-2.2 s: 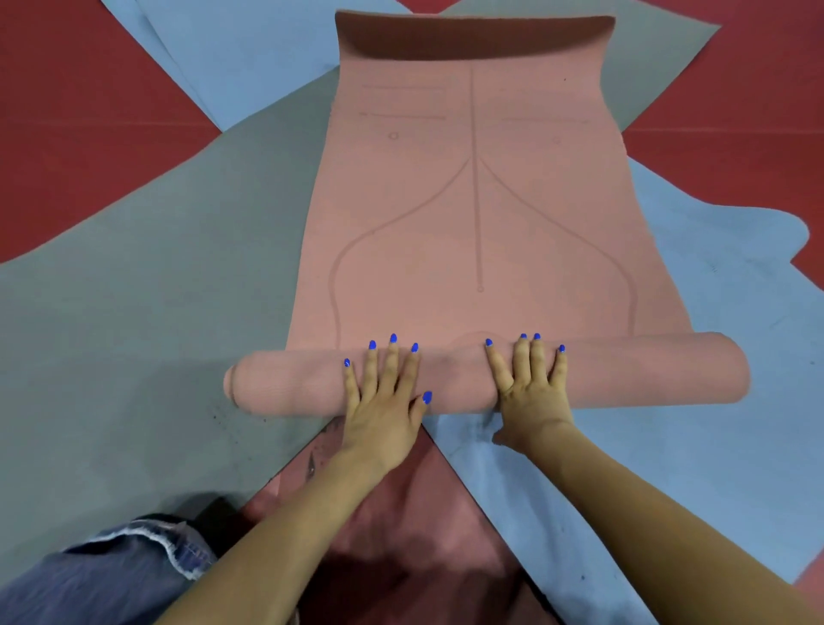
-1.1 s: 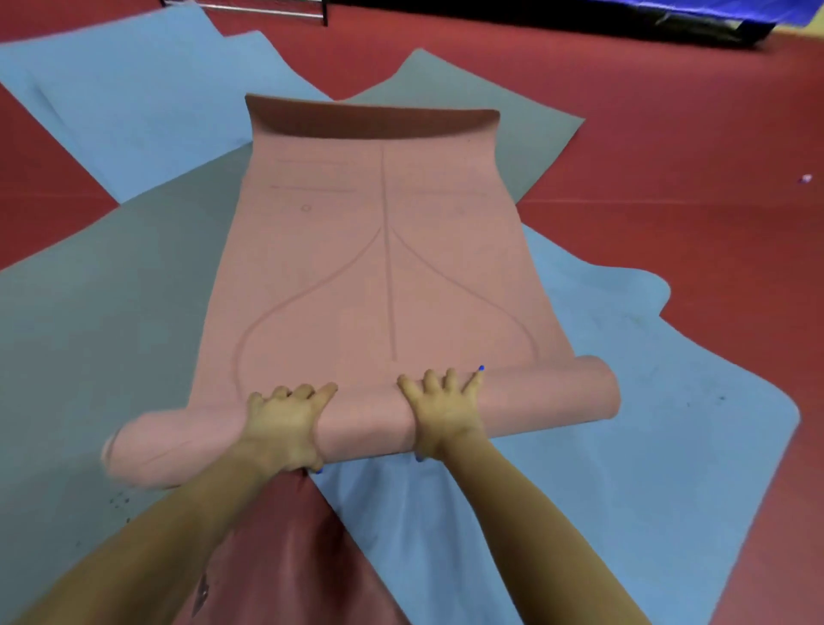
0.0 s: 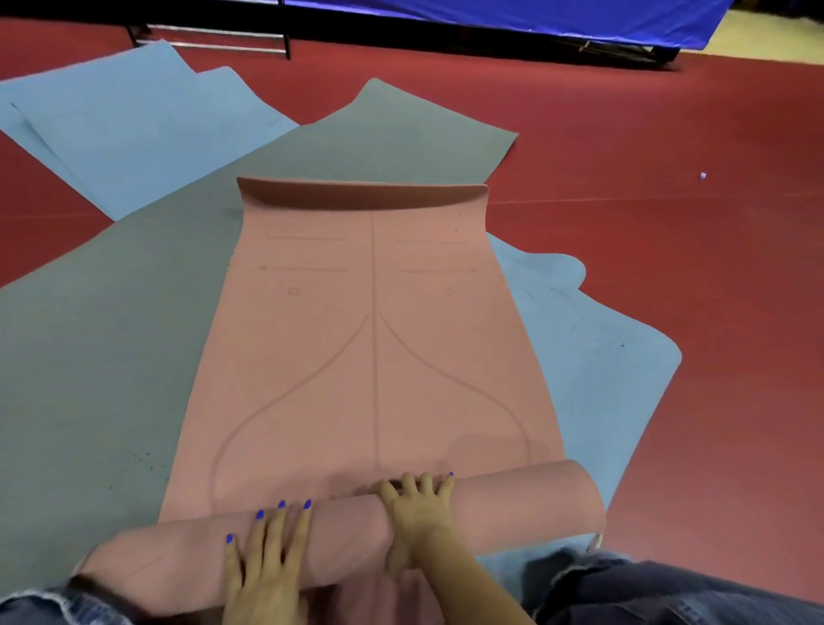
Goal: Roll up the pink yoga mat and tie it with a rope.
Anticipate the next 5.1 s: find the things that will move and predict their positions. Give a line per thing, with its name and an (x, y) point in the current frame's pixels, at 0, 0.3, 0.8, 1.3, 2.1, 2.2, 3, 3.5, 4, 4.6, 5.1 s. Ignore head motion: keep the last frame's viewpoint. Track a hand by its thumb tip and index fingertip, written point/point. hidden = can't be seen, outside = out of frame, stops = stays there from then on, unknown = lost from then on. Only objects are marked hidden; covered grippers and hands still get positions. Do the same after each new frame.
pink yoga mat: (360, 477) (362, 470) (368, 454) (365, 434) (365, 405) (364, 405) (367, 370) (363, 380) (368, 446) (374, 485) (373, 469)
left hand: (300, 616)/(305, 520) (336, 601)/(317, 525) (318, 548)/(300, 457) (342, 501)/(323, 422) (313, 547)/(313, 432) (316, 536)/(314, 425) (324, 430)/(323, 368) (325, 441)/(323, 390) (316, 521)/(323, 439) (321, 572)/(322, 470) outside/(330, 536)
right hand: (400, 567)/(384, 482) (394, 556)/(375, 472) (396, 534)/(420, 465) (389, 517)/(429, 434) (384, 450)/(409, 391) (382, 442)/(408, 384) (357, 394)/(379, 371) (383, 439)/(372, 371) (392, 536)/(385, 456) (375, 584)/(379, 494) (379, 537)/(379, 425)

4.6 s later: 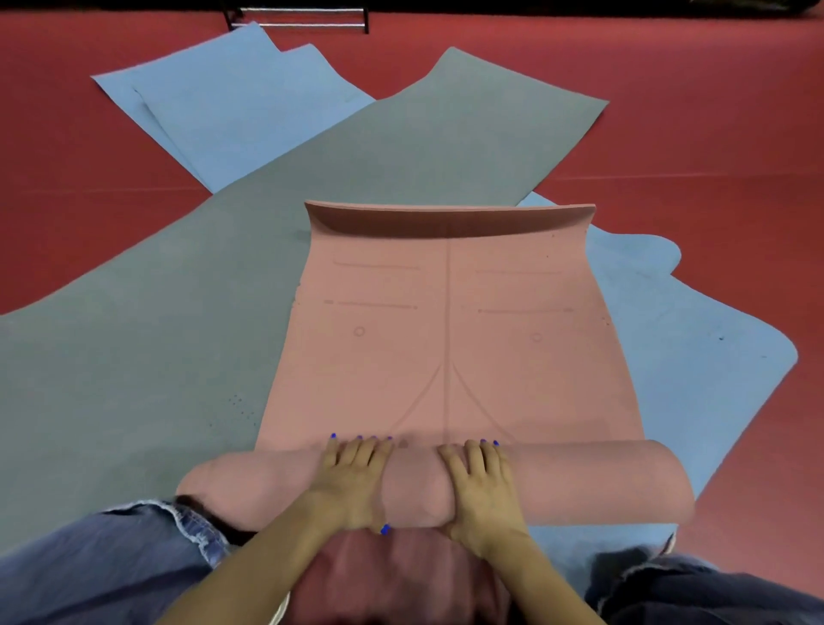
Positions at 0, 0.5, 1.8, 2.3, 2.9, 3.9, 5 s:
pink yoga mat: (438, 451) (439, 436) (435, 378) (434, 358) (434, 354) (441, 472) (440, 404)
left hand: (386, 523)/(389, 431) (375, 597)/(396, 492) (409, 447)/(401, 378) (420, 419)/(402, 337) (417, 407)/(404, 345) (412, 537)/(406, 436) (401, 462)/(389, 380)
right hand: (435, 543)/(442, 460) (442, 500)/(446, 395) (460, 451)/(471, 366) (436, 414)/(454, 333) (445, 400)/(440, 338) (421, 609)/(450, 500) (446, 423)/(455, 373)

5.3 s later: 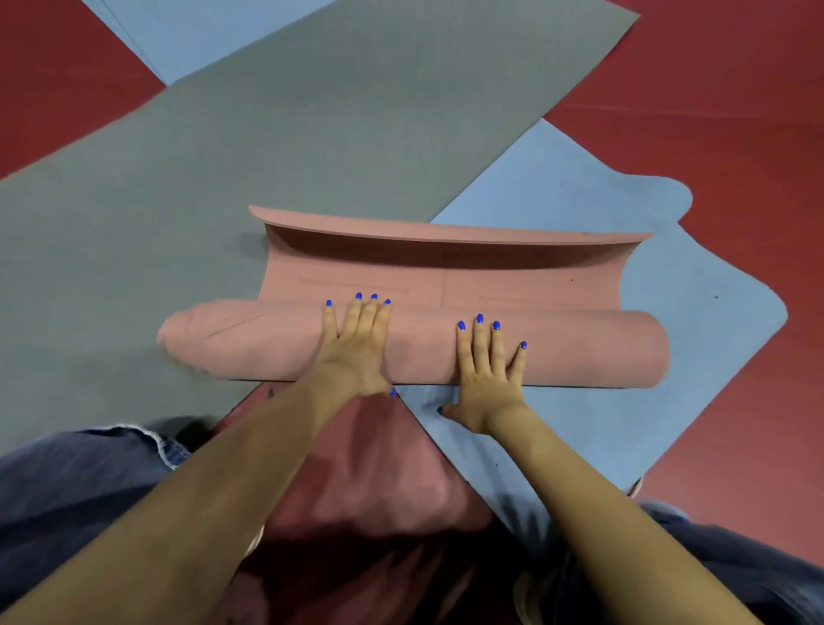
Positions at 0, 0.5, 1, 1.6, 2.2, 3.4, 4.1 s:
pink yoga mat: (422, 335) (421, 302) (419, 298) (412, 375) (415, 439) (423, 405) (405, 436)
left hand: (396, 390)/(382, 297) (410, 324)/(393, 253) (351, 342)/(376, 277) (331, 447)/(358, 366) (365, 545)/(368, 432) (368, 462)/(389, 347) (361, 510)/(359, 399)
right hand: (433, 402)/(467, 320) (434, 353)/(455, 265) (450, 352)/(453, 268) (460, 448)/(454, 356) (434, 529)/(439, 422) (403, 362)/(390, 355) (450, 436)/(476, 441)

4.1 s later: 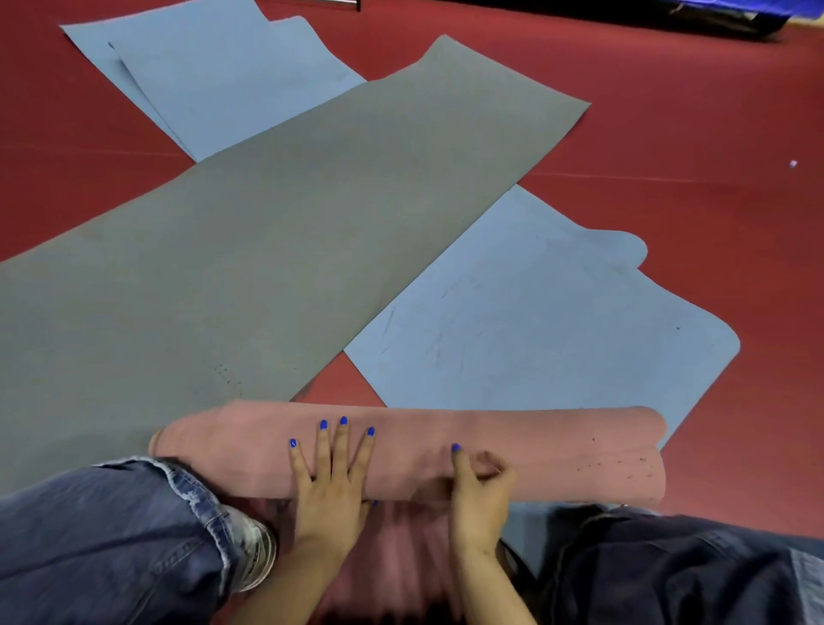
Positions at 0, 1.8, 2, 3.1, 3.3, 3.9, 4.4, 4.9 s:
pink yoga mat: (409, 454) (360, 106) hidden hidden outside (70, 30) (132, 83) (191, 124)
left hand: (369, 531)/(368, 422) (507, 112)/outside unknown
right hand: (449, 449)/(473, 454) (506, 198)/(527, 141) unknown

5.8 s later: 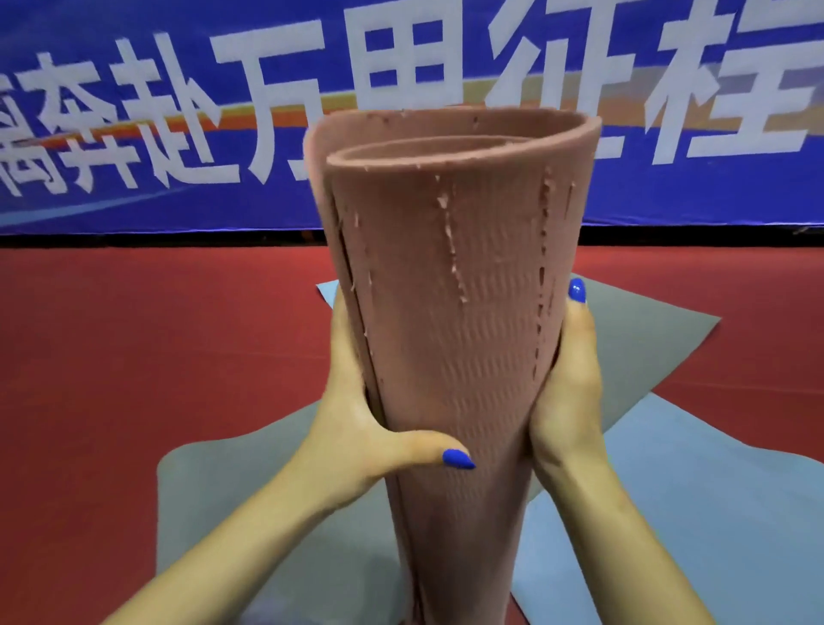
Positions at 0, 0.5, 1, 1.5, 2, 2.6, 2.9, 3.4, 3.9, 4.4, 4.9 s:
pink yoga mat: (457, 387) (467, 390) (477, 393) (465, 456) (456, 469) (463, 469) (481, 438) (489, 448) (478, 459) (480, 464) (483, 469)

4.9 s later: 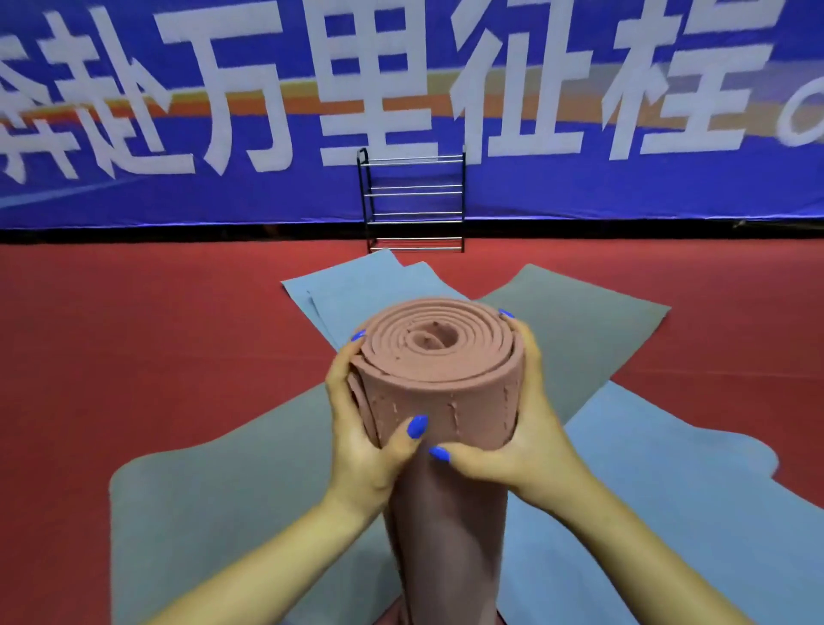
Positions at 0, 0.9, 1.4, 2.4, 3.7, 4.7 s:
pink yoga mat: (444, 477) (454, 507) (556, 562) outside outside outside
left hand: (428, 395)/(372, 323) (370, 389)/(394, 357) (602, 502)/(477, 334) outside outside outside
right hand: (433, 454)/(473, 308) (439, 478)/(492, 347) (566, 517)/(624, 369) outside outside outside

